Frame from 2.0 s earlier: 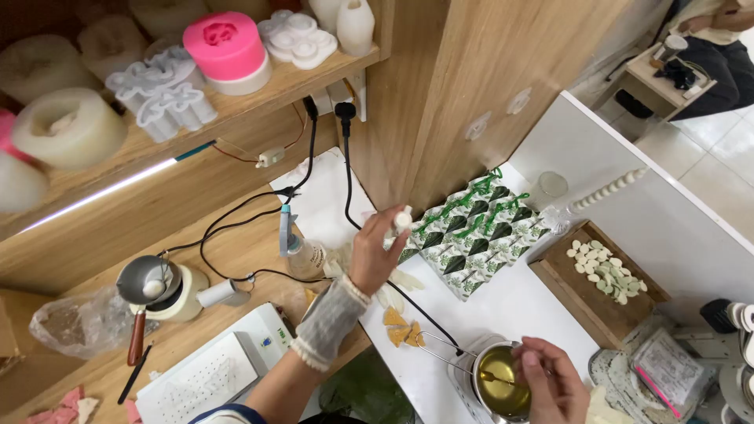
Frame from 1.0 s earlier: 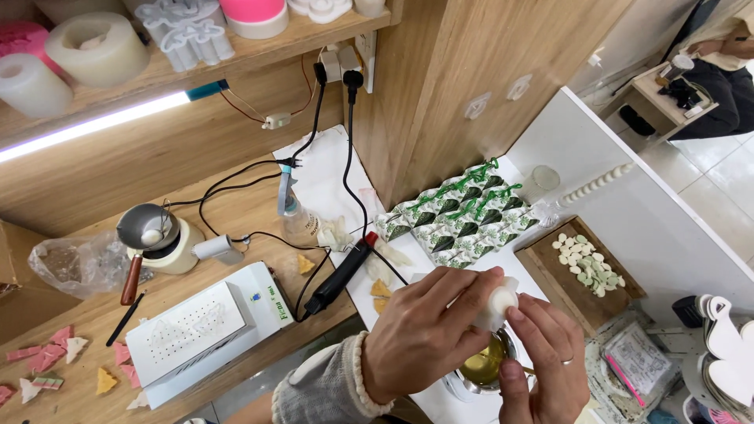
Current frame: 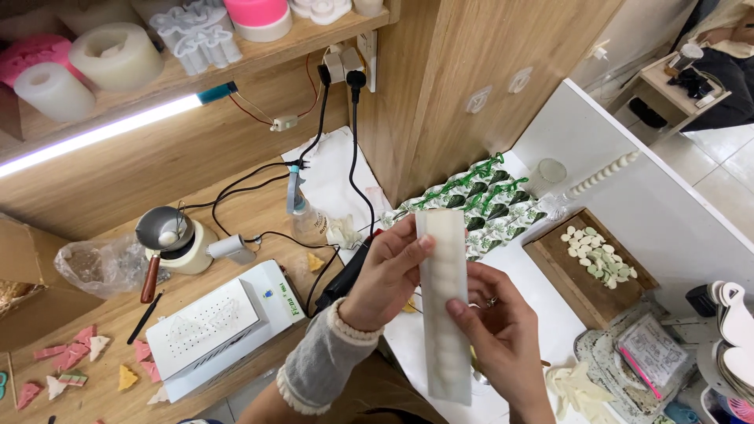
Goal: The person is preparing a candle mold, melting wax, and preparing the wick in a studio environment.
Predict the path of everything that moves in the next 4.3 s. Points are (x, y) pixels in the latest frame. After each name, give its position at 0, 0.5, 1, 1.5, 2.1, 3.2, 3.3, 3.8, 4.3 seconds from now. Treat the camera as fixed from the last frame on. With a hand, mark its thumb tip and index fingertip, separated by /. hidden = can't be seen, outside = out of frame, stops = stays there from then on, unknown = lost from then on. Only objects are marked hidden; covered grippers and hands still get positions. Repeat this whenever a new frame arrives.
long translucent silicone taper candle mold: (445, 304) (453, 272) (460, 273) (460, 268) (429, 265) (408, 258) (420, 258) (428, 250) (443, 253)
left hand: (434, 243)/(448, 223) (450, 275)/(454, 249) (460, 289)/(461, 252) (462, 282)/(462, 252) (424, 247)/(435, 231) (330, 205)/(411, 206) (380, 211)/(441, 243) (420, 233)/(438, 227) (444, 234)/(461, 235)
right hand: (452, 303)/(457, 267) (484, 280)/(503, 257) (495, 284)/(507, 262) (484, 284)/(501, 269) (442, 276)/(451, 265) (440, 269)/(430, 246) (438, 278)/(422, 251) (435, 274)/(436, 279) (458, 272)/(449, 283)

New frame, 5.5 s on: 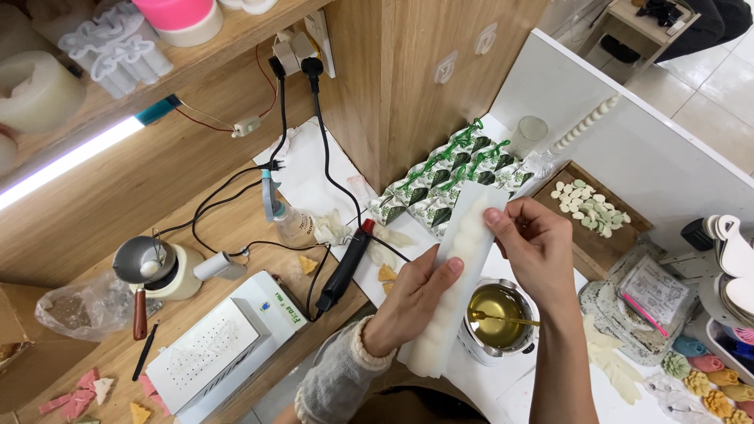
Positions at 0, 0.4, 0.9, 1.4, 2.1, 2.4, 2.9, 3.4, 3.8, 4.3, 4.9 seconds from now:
long translucent silicone taper candle mold: (456, 278) (459, 279) (452, 266) (439, 257) (431, 238) (423, 235) (414, 213) (450, 126) (427, 149) (402, 180) (423, 210)
left hand: (455, 258)/(468, 265) (457, 261)/(474, 261) (445, 246)/(465, 246) (433, 232)/(456, 238) (422, 212)/(441, 228) (415, 206)/(435, 230) (406, 183)/(424, 197) (447, 99)/(445, 88) (453, 140)/(435, 120) (408, 161)/(407, 149) (427, 198)/(426, 179)
right hand: (491, 211)/(494, 227) (514, 199)/(494, 228) (490, 212)/(477, 233) (466, 226)/(458, 220) (448, 234)/(446, 246) (446, 224)/(434, 241) (435, 231)/(424, 212) (464, 151)/(462, 141) (442, 185)/(439, 159) (420, 247)/(425, 192) (436, 217)/(451, 153)

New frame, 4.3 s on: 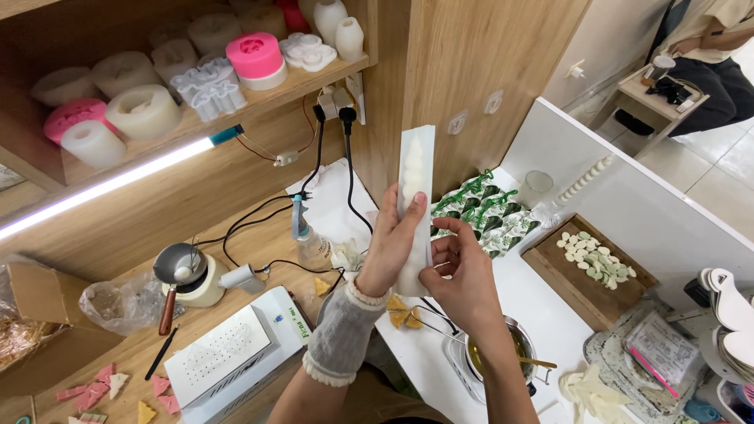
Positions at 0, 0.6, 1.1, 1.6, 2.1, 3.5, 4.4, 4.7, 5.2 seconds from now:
long translucent silicone taper candle mold: (413, 212) (430, 239) (440, 261) (438, 270) (422, 273) (411, 298) (414, 298) (419, 297) (411, 284)
left hand: (420, 196)/(419, 187) (433, 227)/(434, 213) (444, 247)/(449, 235) (434, 245)/(451, 238) (416, 230)/(432, 236) (384, 245)/(427, 254) (388, 238)/(428, 258) (399, 233)/(438, 257) (380, 222)/(405, 241)
right hand: (425, 271)/(433, 224) (440, 246)/(456, 193) (465, 230)/(466, 201) (465, 220)/(458, 220) (447, 240)/(451, 238) (424, 272)/(416, 246) (427, 262)/(420, 257) (432, 259)/(432, 249) (420, 289)/(429, 267)

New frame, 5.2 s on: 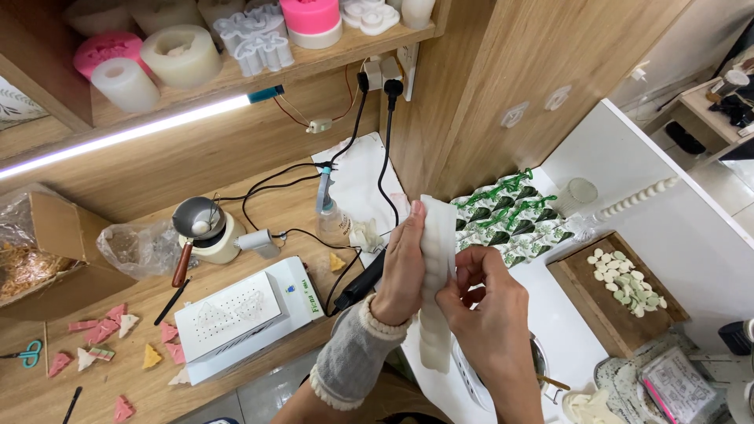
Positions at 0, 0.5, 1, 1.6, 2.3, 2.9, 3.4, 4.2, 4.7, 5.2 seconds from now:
long translucent silicone taper candle mold: (437, 279) (446, 269) (495, 283) (484, 278) (488, 280) (486, 288) (485, 289) (468, 279) stops
left hand: (414, 207)/(437, 232) (414, 197)/(449, 221) (491, 239)/(498, 227) (478, 227)/(492, 236) (483, 234)/(492, 228) (487, 240)/(501, 234) (485, 241)/(493, 233) (489, 244)/(487, 226) stops
right hand: (447, 286)/(460, 264) (457, 284)/(463, 267) (506, 307)/(517, 275) (492, 345)/(500, 296) (492, 311)/(504, 266) (493, 302)/(503, 270) (494, 301)/(502, 272) (482, 268)/(487, 258) stops

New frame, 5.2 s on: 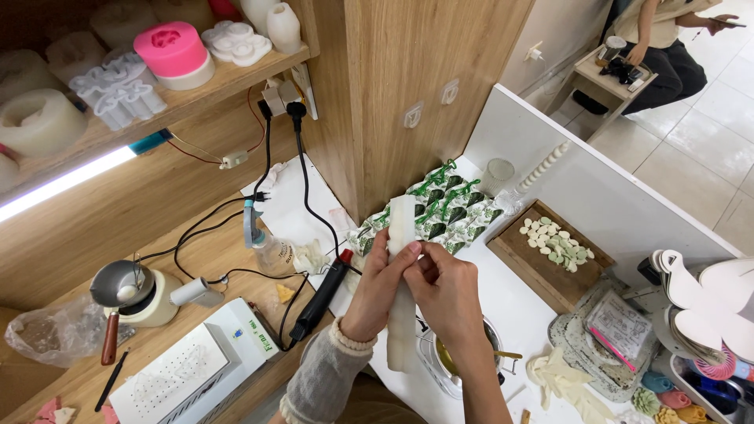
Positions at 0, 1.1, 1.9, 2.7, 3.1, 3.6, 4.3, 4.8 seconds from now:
long translucent silicone taper candle mold: (402, 283) (405, 277) (402, 280) (394, 276) (392, 272) (391, 277) (377, 282) (376, 299)
left hand: (413, 244)/(409, 223) (411, 245)/(391, 212) (401, 249)/(392, 221) (393, 248)/(380, 218) (394, 248)/(375, 220) (386, 246)/(353, 202) (366, 252)/(351, 213) (371, 268)/(361, 226)
right hand: (411, 265)/(413, 254) (407, 256)/(411, 246) (403, 262)/(409, 247) (397, 266)/(401, 247) (395, 265)/(398, 246) (393, 268)/(395, 253) (392, 263)/(390, 247) (396, 238)/(388, 211)

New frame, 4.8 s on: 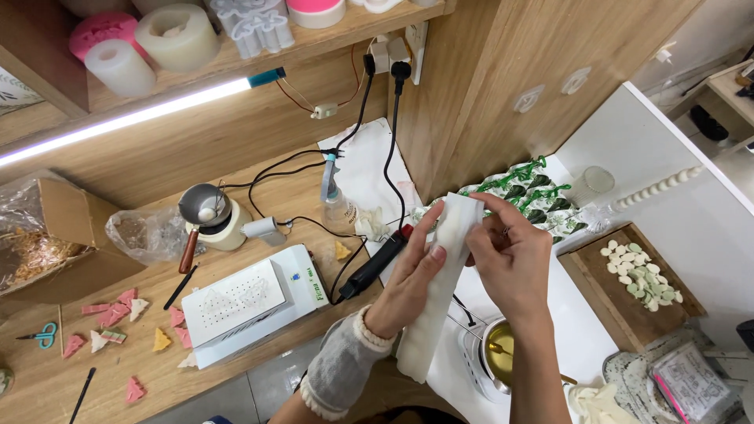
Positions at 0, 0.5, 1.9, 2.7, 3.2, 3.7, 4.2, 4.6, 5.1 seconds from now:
long translucent silicone taper candle mold: (439, 283) (433, 284) (434, 273) (410, 242) (421, 221) (412, 221) (413, 223) (412, 214) (426, 226)
left hand: (442, 251)/(440, 205) (428, 237)/(450, 202) (417, 212)/(454, 244) (366, 190)/(411, 197) (411, 203)/(423, 209) (394, 196)/(425, 208) (388, 195)/(425, 226) (383, 199)/(425, 228) (411, 204)/(429, 181)
right hand: (476, 226)/(474, 196) (480, 221)/(473, 198) (448, 230)/(447, 216) (427, 277)/(423, 251) (432, 288)/(434, 239) (429, 277)/(434, 249) (434, 266)/(435, 242) (435, 268)/(439, 241) (424, 251)/(431, 215)

